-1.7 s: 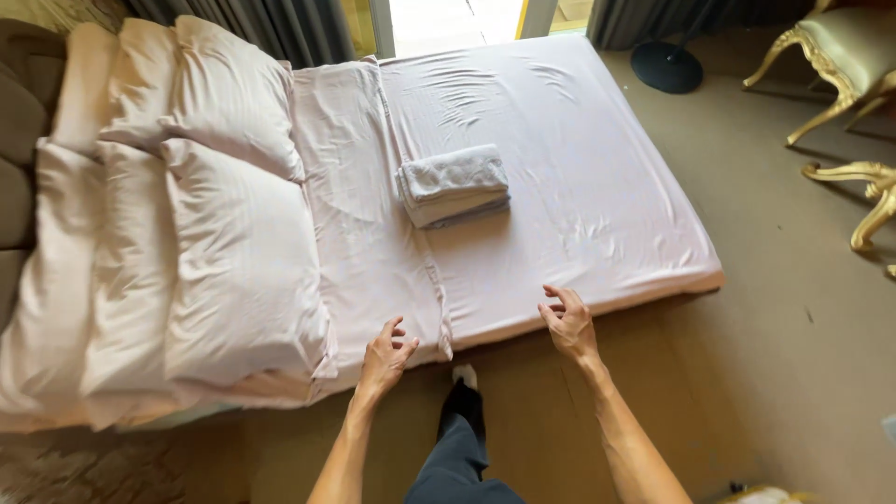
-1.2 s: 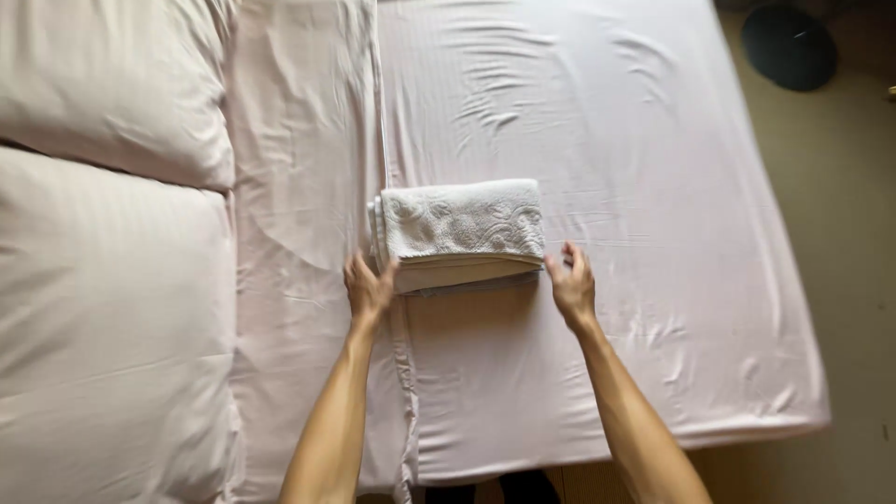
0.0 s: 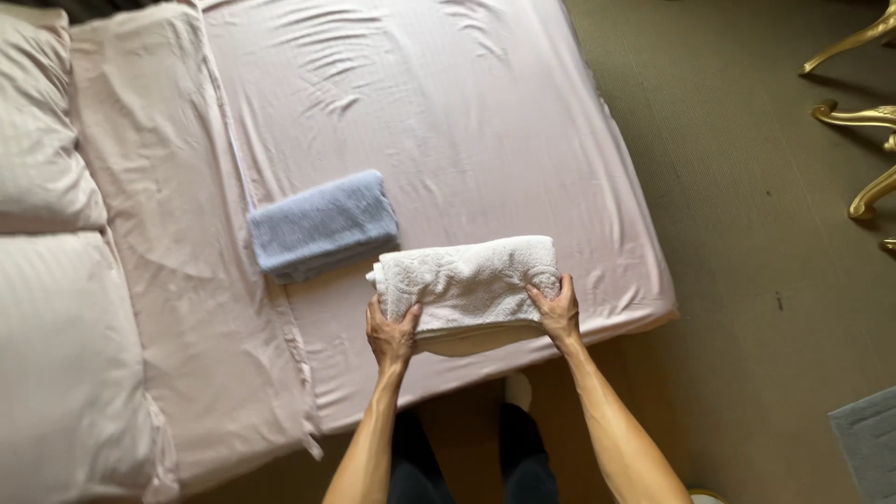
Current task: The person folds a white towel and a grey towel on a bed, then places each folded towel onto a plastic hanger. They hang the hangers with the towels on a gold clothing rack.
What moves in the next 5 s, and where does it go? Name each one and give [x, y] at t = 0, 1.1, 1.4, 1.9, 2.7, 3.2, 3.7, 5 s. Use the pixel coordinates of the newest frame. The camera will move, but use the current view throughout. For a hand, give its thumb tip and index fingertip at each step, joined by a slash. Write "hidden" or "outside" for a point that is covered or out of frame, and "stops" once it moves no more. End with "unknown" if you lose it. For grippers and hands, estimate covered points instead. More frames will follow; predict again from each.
white patterned towel: [468, 288] [513, 308] [504, 295] stops
left hand: [422, 305]/[385, 294] [549, 323]/[510, 295] [820, 366]/[796, 315] outside outside outside outside outside
right hand: [532, 286]/[546, 279] [629, 325]/[651, 306] [892, 457]/outside outside outside outside unknown

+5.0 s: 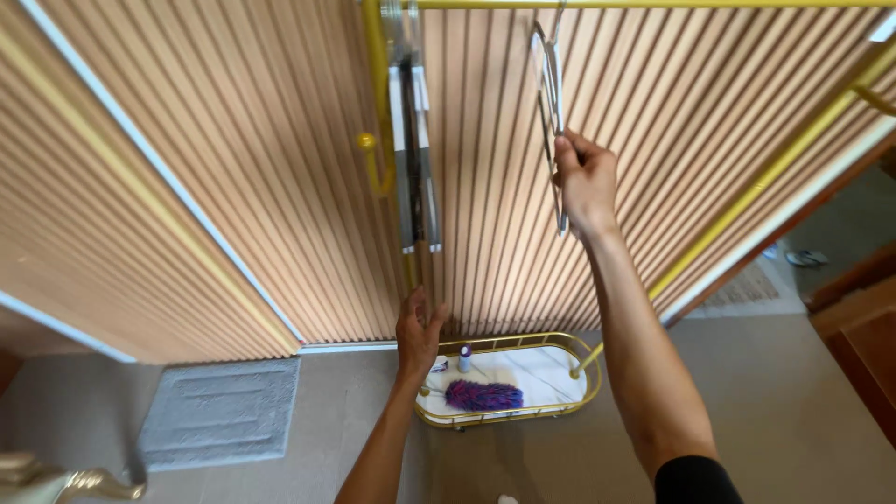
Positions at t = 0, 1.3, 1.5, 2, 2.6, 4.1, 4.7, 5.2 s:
white and grey plastic hanger: [552, 119] outside outside outside outside outside stops
left hand: [444, 306]/[421, 287] outside outside outside outside outside outside outside
right hand: [560, 140]/[549, 137] outside outside outside outside outside outside outside

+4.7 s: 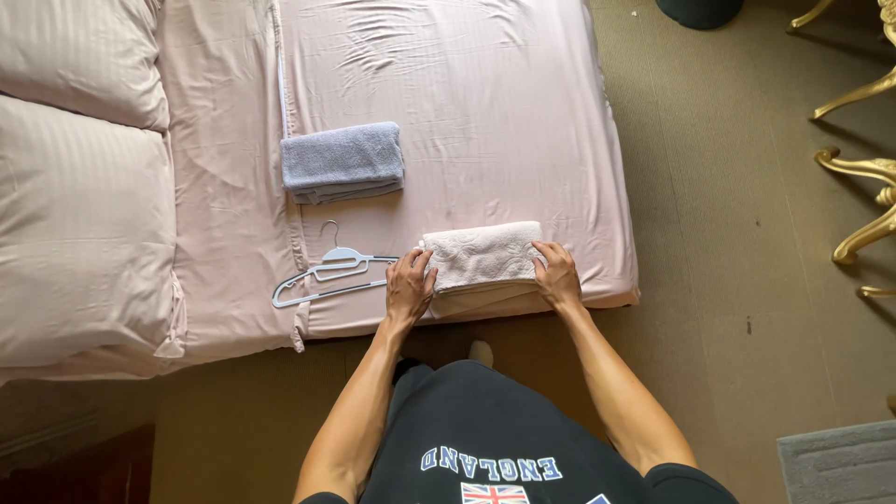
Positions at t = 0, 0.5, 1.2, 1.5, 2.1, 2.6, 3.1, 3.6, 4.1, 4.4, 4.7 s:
white patterned towel: [482, 258] [480, 253] [482, 272] [482, 250] [475, 245] [472, 245] [480, 246] stops
left hand: [436, 269]/[431, 251] [448, 273]/[444, 254] [442, 284]/[455, 269] [437, 223]/[450, 209] [468, 280]/[477, 252] [434, 224]/[431, 228] [458, 251]/[454, 250] [456, 226]/[448, 224] [412, 253]/[402, 258] [432, 284]/[419, 289] [437, 275]/[426, 279]
right hand: [533, 257]/[532, 243] [536, 258]/[536, 241] [541, 274]/[519, 260] [539, 217]/[528, 205] [519, 234]/[519, 210] [514, 240]/[503, 221] [485, 237]/[481, 232] [454, 205]/[448, 188] [466, 273]/[463, 254] [487, 282]/[468, 271] [463, 288]/[449, 256]

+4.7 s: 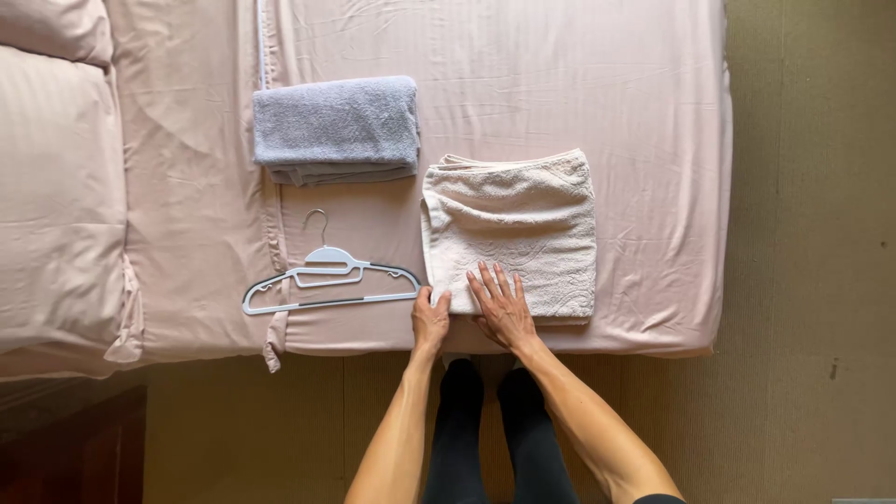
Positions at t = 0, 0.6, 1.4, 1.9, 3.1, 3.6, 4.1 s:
white patterned towel: [510, 238] [531, 243] [568, 244] [584, 237] [572, 219] [563, 221] [585, 234]
left hand: [448, 291]/[435, 291] [660, 234]/[649, 228] [547, 310]/[537, 298] [457, 298]/[425, 289] [754, 305]/[732, 272] [434, 284]/[419, 291] [443, 308]/[438, 312]
right hand: [481, 315]/[467, 271] [644, 249]/[624, 233] [698, 279]/[699, 268] [565, 285]/[593, 259] [729, 305]/[723, 302] [711, 274]/[718, 270] [699, 303]/[732, 296]

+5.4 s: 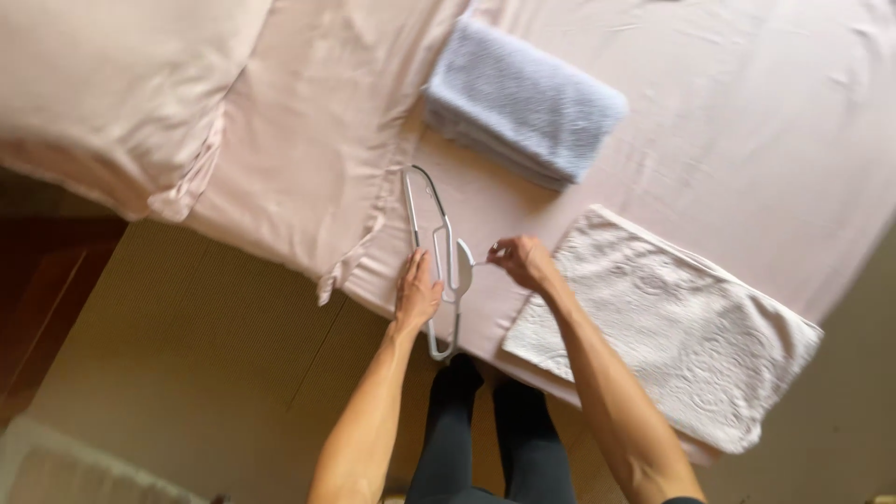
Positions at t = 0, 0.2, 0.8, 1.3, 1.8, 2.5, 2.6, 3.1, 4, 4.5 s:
white patterned towel: [661, 325] [661, 325] [661, 325] [670, 325] [672, 326] [656, 326] [655, 329] [655, 325] [697, 344] outside
white and grey plastic hanger: [442, 263] [507, 275] [576, 290] [585, 299] [592, 300] [630, 316] [651, 316] [693, 341] [787, 386] outside
left hand: [441, 281]/[424, 251] [487, 295]/[474, 261] [549, 323]/[532, 284] [563, 334]/[536, 288] [544, 307]/[539, 301] [540, 296]/[521, 287] [537, 293]/[522, 295] [539, 292]/[525, 292] [617, 338]/[604, 299] [689, 378]/[683, 333]
right hand: [488, 258]/[491, 255] [550, 287]/[550, 296] [628, 306]/[609, 321] [637, 317]/[618, 327] [623, 322]/[628, 322] [660, 333]/[672, 337] [678, 336]/[689, 341] [718, 363]/[730, 370] [781, 374]/[764, 378] outside

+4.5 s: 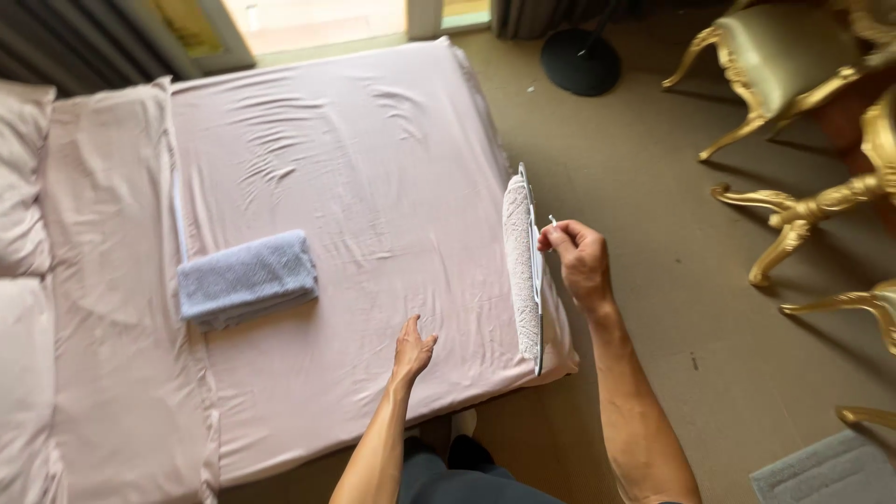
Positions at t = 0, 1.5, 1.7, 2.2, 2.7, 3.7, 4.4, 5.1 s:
white patterned towel: [522, 269] outside outside outside outside hidden hidden outside
white and grey plastic hanger: [535, 262] outside outside outside hidden hidden hidden hidden
left hand: [434, 335]/[415, 314] outside outside outside unknown
right hand: [551, 229]/[541, 237] outside outside outside unknown

